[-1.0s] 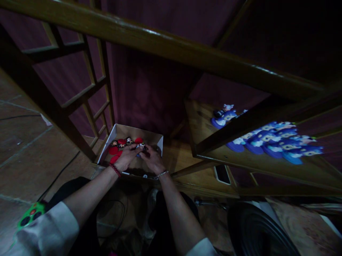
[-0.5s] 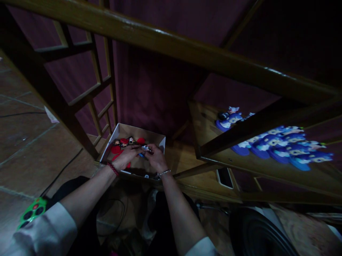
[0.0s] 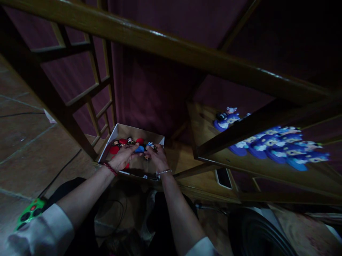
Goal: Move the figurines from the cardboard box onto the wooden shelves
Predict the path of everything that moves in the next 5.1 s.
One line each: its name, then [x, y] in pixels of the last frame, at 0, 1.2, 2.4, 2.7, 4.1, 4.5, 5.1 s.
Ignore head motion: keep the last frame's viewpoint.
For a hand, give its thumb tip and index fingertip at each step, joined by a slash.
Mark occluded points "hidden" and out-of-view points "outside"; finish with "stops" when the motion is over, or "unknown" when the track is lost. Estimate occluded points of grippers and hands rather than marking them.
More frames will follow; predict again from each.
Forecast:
cow figurine on blue base: [143, 149] [142, 150] [143, 151] [144, 151] [143, 160] [142, 162] [139, 163]
left hand: [140, 145]/[140, 146] [138, 143]/[139, 147] [142, 151]/[142, 151] [141, 152]/[143, 152] [139, 166]/[144, 163] [139, 165]/[141, 164] [133, 167]/[137, 167]
right hand: [147, 146]/[151, 145] [147, 146]/[147, 145] [145, 150]/[146, 147] [146, 151]/[147, 147] [143, 162]/[142, 159] [143, 164]/[141, 160] [142, 165]/[139, 162]

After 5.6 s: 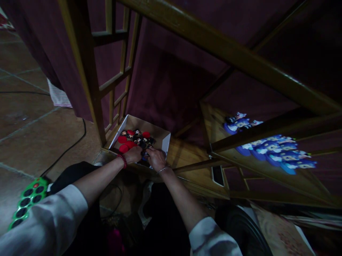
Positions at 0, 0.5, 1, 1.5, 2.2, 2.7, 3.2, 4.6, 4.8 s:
cow figurine on blue base: [145, 155] [144, 154] [146, 154] [147, 154] [151, 153] [153, 150] [165, 168] [294, 238] [309, 236]
left hand: [139, 156]/[142, 158] [139, 157]/[142, 159] [141, 158]/[144, 157] [141, 155]/[144, 152] [146, 155]/[149, 152] [152, 153]/[154, 144] [165, 178]/[164, 159] outside/[307, 243] outside/[322, 248]
right hand: [148, 157]/[145, 155] [147, 156]/[144, 155] [149, 156]/[145, 155] [150, 157]/[145, 153] [152, 156]/[149, 152] [154, 150]/[155, 147] [166, 171]/[165, 163] outside/[322, 241] outside/[326, 246]

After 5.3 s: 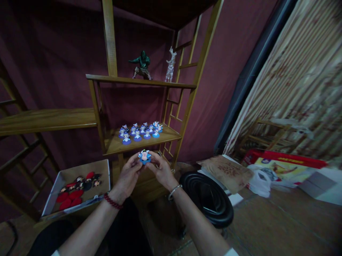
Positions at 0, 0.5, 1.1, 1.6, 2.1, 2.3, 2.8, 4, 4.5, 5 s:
cow figurine on blue base: [144, 157] [153, 154] [162, 142] [166, 132] stops
left hand: [143, 162]/[142, 153] [154, 156]/[152, 149] [162, 147]/[161, 139] [170, 146]/[175, 141] [170, 144]/[173, 141] [171, 144]/[173, 141] [168, 142]/[172, 139] [164, 145]/[167, 139] stops
right hand: [146, 163]/[146, 152] [153, 161]/[153, 150] [162, 148]/[163, 140] [166, 136]/[167, 131] [166, 137]/[165, 132] [166, 136]/[165, 132] [168, 128]/[166, 126] [157, 126]/[157, 123] [160, 124]/[159, 123] [163, 125]/[161, 124]

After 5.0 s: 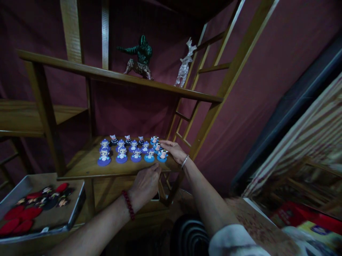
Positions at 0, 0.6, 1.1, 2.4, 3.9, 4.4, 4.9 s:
left hand: [153, 177]/[161, 171] [153, 178]/[162, 172] [153, 178]/[162, 171] [152, 180]/[161, 174] [100, 174]/[106, 169] [102, 160]/[99, 147] [103, 157]/[104, 150]
right hand: [160, 144]/[159, 142] [158, 147]/[157, 143] [158, 146]/[157, 143] [160, 157]/[160, 152] [132, 164]/[128, 160] [120, 166]/[120, 156] [120, 160]/[122, 150]

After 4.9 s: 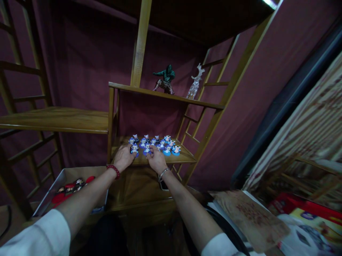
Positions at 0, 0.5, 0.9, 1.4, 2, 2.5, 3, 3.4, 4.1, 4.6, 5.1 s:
left hand: [135, 152]/[133, 147] [134, 152]/[132, 148] [132, 152]/[131, 148] [131, 151]/[130, 144] [151, 163]/[156, 158] [152, 160]/[154, 160] stops
right hand: [148, 154]/[148, 146] [148, 155]/[147, 148] [147, 155]/[147, 147] [160, 154]/[159, 147] [158, 153]/[159, 145] [158, 153]/[158, 146] [162, 141]/[159, 136] [154, 142]/[151, 138] [153, 143]/[149, 140] [144, 140]/[141, 136] [143, 142]/[140, 139]

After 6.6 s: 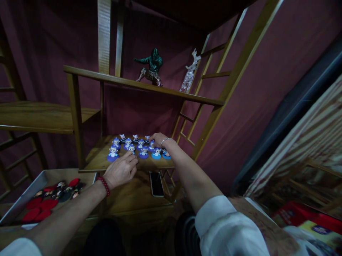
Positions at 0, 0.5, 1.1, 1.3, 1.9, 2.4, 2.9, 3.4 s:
right hand: [153, 148]/[149, 142] [152, 148]/[148, 142] [153, 149]/[153, 144] [145, 155]/[143, 145] [142, 152]/[140, 148] [158, 156]/[154, 147] stops

